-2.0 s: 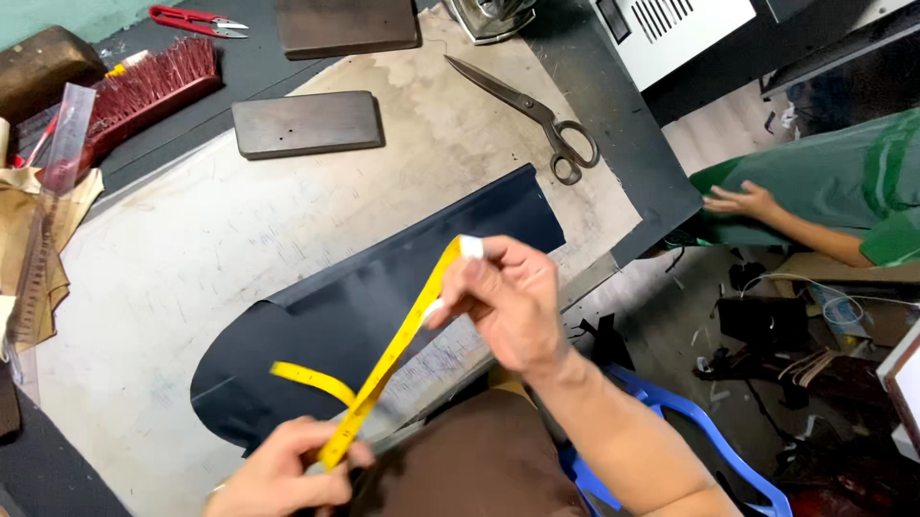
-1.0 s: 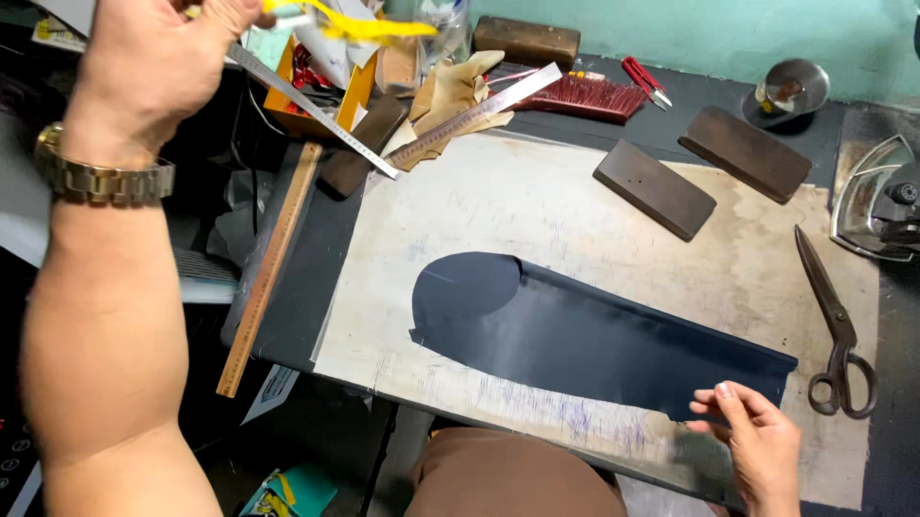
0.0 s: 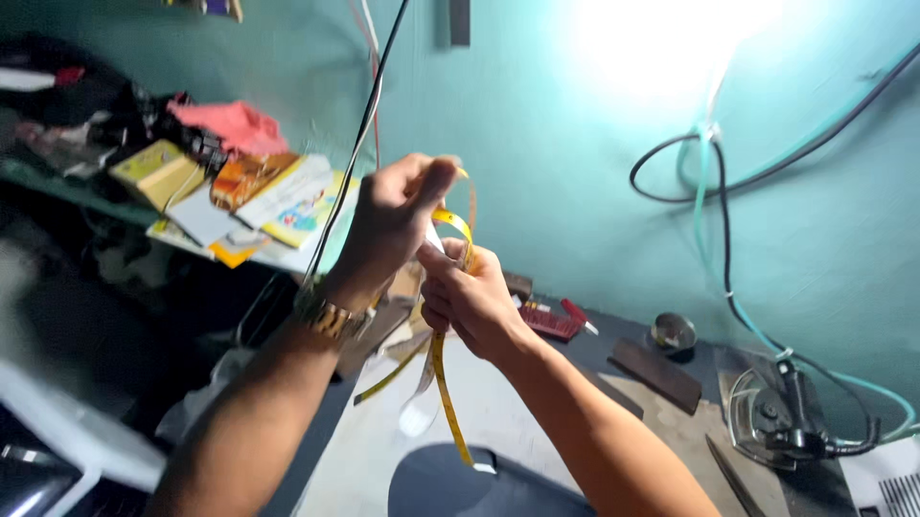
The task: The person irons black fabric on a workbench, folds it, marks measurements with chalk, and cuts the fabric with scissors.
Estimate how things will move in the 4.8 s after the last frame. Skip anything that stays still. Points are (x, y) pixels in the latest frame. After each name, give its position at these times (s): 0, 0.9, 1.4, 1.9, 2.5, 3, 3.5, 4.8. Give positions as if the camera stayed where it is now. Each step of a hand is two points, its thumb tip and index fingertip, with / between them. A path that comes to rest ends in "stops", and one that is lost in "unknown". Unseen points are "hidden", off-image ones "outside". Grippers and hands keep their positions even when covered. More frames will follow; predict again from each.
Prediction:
yellow measuring tape: (446, 273) outside hidden hidden hidden hidden hidden hidden
dark navy fabric piece: (482, 485) (482, 485) (482, 485) (482, 485) outside (570, 437) (483, 481) (459, 485)
dark rectangular block with small holes: (621, 398) (621, 398) (621, 398) (621, 398) (621, 398) (621, 398) (621, 398) (640, 426)
right hand: (422, 240)/(443, 264) outside outside outside outside outside/(714, 497) outside (642, 452)/(655, 437)

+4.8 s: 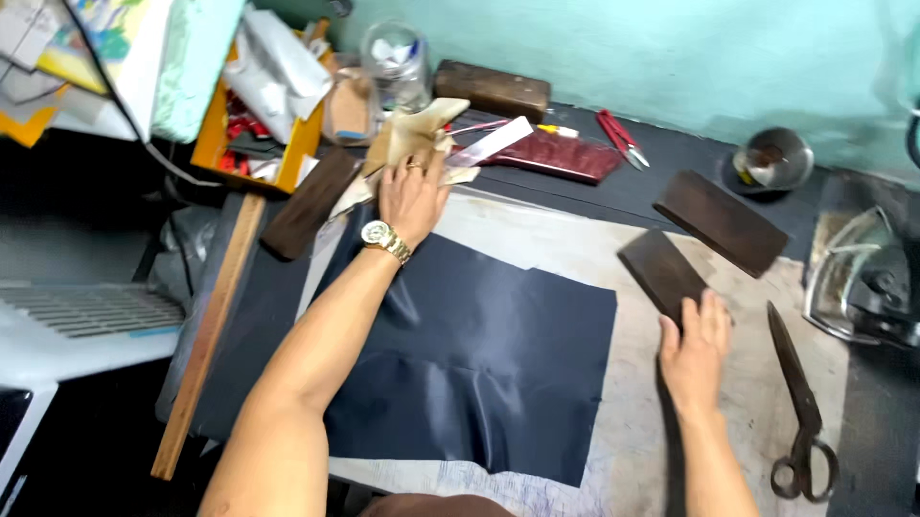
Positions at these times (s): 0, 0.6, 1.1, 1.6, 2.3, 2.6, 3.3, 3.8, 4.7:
dark rectangular block with small holes: (670, 279) (689, 291) stops
wooden ruler: (210, 336) (189, 329) (191, 340) (379, 362) (582, 401) (588, 392) (591, 376) stops
blue tailor's chalk: hidden hidden (318, 90) (740, 360) (657, 488) (688, 426) (645, 504) stops
left hand: (447, 188)/(442, 152) (195, 336)/(176, 331) (184, 346)/(176, 352) (397, 434)/(384, 413) (578, 507)/(583, 465) (579, 494)/(586, 455) (575, 482)/(586, 447) (578, 484)/(586, 447) (581, 489)/(588, 451)
right hand: (663, 317)/(686, 301) (344, 114)/(358, 102) (328, 99)/(333, 95) (727, 363)/(730, 354) (653, 486)/(649, 478) (684, 432)/(679, 419) (637, 504)/(633, 498) (632, 505)/(631, 505) (634, 507)/(633, 506)

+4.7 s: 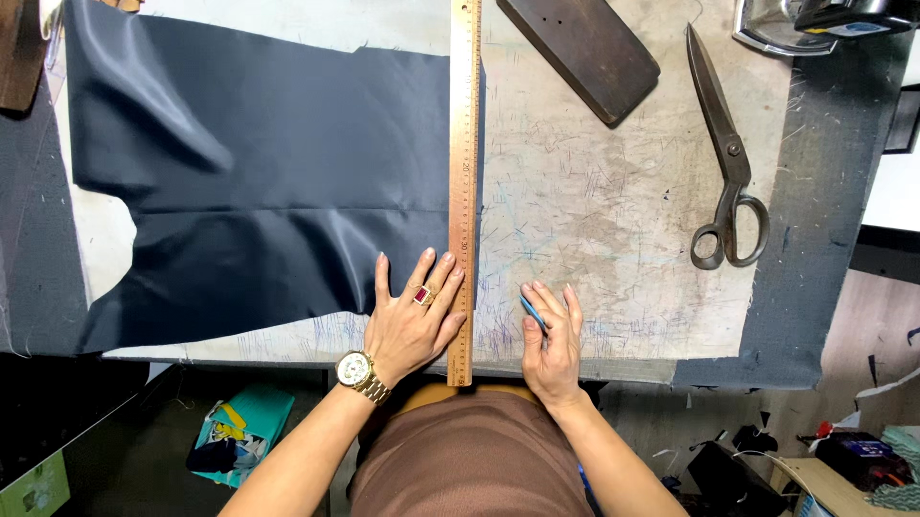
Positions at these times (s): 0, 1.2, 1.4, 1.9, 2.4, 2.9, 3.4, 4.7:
wooden ruler: (463, 187) (465, 184) (466, 183) (465, 186) (464, 186) (465, 187) (465, 185) (481, 198)
blue tailor's chalk: (533, 313) (532, 314) (533, 313) (532, 313) (534, 311) (533, 312) (532, 310) (495, 58)
left hand: (464, 311)/(466, 269) (467, 313)/(466, 270) (467, 313)/(466, 270) (468, 315)/(465, 273) (468, 314)/(466, 273) (468, 314)/(466, 272) (457, 284)/(463, 271) (443, 254)/(456, 211)
right hand: (526, 316)/(525, 315) (525, 315)/(525, 316) (525, 314)/(525, 316) (525, 314)/(525, 315) (525, 314)/(525, 314) (525, 314)/(526, 313) (526, 313)/(525, 309) (497, 74)/(494, 76)

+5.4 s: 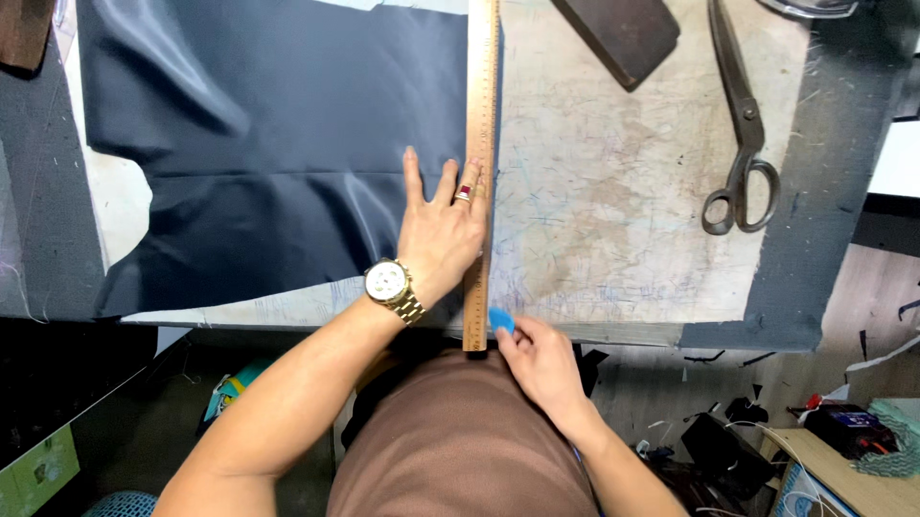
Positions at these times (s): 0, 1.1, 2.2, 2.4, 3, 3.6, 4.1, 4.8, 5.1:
wooden ruler: (480, 161) (586, 207) stops
blue tailor's chalk: (499, 319) outside hidden hidden hidden hidden hidden hidden hidden
large tailor's scissors: (746, 121) (749, 135) (542, 302) (486, 347) (479, 321) (479, 327) (478, 318) (475, 297) (477, 291)
left hand: (473, 215)/(482, 179) outside (460, 277)/(465, 245) (469, 265)/(477, 250) (465, 262)/(474, 264) stops
right hand: (502, 330)/(505, 330) (699, 202)/(711, 186) unknown

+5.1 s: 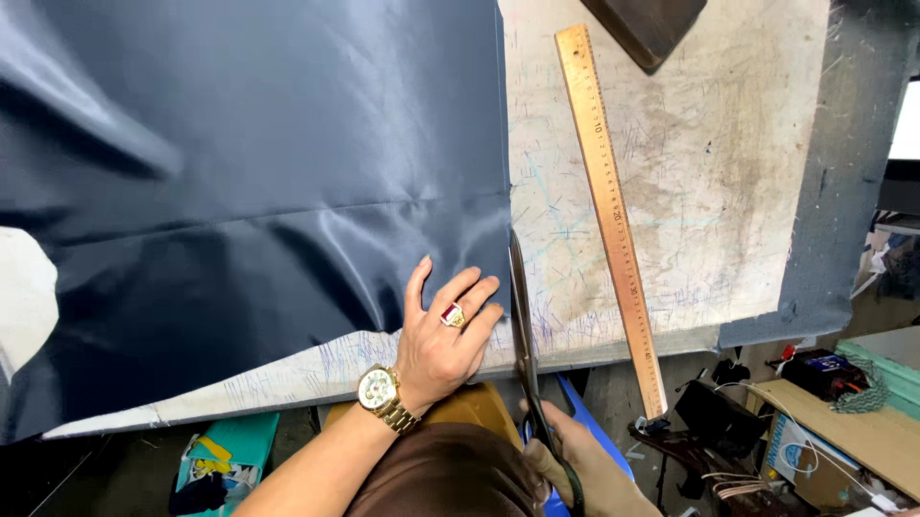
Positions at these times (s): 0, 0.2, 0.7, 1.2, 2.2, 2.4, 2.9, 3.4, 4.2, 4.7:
large tailor's scissors: (526, 359) (517, 329) (515, 316) (515, 313) (518, 263) (517, 263) (516, 210) (520, 209) (621, 192) (761, 204)
left hand: (484, 310)/(495, 311) (482, 310)/(491, 312) (485, 310)/(493, 311) (488, 313)/(496, 311) (486, 314)/(494, 313) (486, 311)/(494, 312) (483, 310)/(492, 308) (483, 313)/(488, 314) (502, 262)/(510, 236) (574, 478)/(569, 475)
right hand: (524, 442)/(509, 411) (506, 402)/(493, 397) (495, 387)/(491, 365) (496, 382)/(496, 379) (494, 336)/(490, 339) (497, 337)/(496, 343) (486, 281)/(485, 285) (497, 279)/(499, 281) (581, 257)/(591, 244) (733, 275)/(773, 244)

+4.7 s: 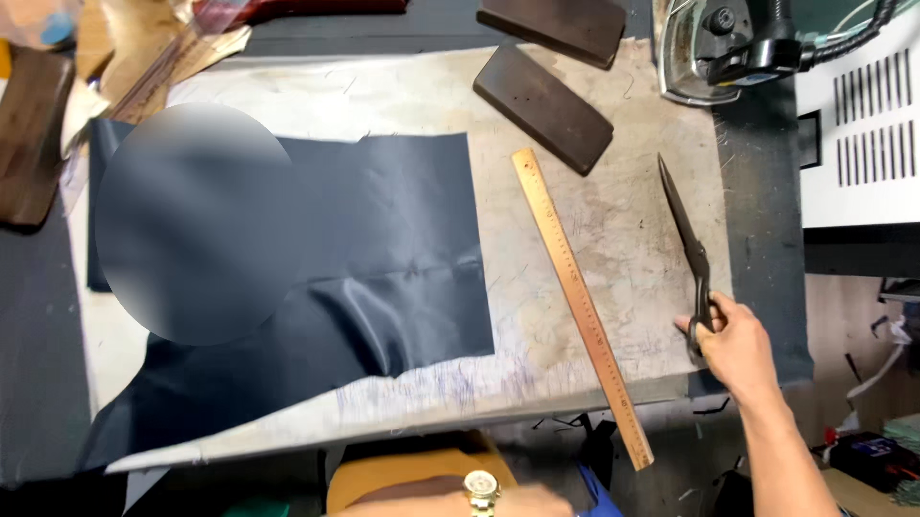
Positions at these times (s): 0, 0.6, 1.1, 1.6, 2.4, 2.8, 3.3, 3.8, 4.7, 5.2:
dark navy fabric piece: (302, 273) (350, 264) (324, 267) (343, 264) (338, 260) (314, 269) (293, 279) stops
dark rectangular block with small holes: (543, 109) (543, 109) (543, 109) (543, 109) (543, 109) (543, 109) (543, 109) (543, 109) (338, 282) (444, 315)
wooden ruler: (582, 307) (582, 307) (582, 307) (582, 307) (582, 307) (582, 307) (582, 307) (605, 318) (638, 289) (638, 289)
steam iron: (726, 43) (726, 43) (726, 43) (726, 43) (726, 43) (726, 43) (726, 43) (726, 43) (705, 40) (669, 152)
left hand: outside (493, 275)/(493, 288) outside (155, 234)/(134, 215) (336, 234)/(321, 196) (344, 244)/(349, 222) (476, 364)/(494, 346) (525, 312)/(545, 300) (376, 286)/(322, 300) (446, 345)/(403, 324)
right hand: (680, 319)/(712, 293) (508, 354)/(529, 335) (521, 259)/(498, 245) (395, 300)/(403, 273) (446, 379)/(452, 356) (449, 397)/(450, 374) (558, 368)/(551, 344) (611, 367)/(614, 349) (729, 26)/(752, 28) (703, 80)/(716, 103)

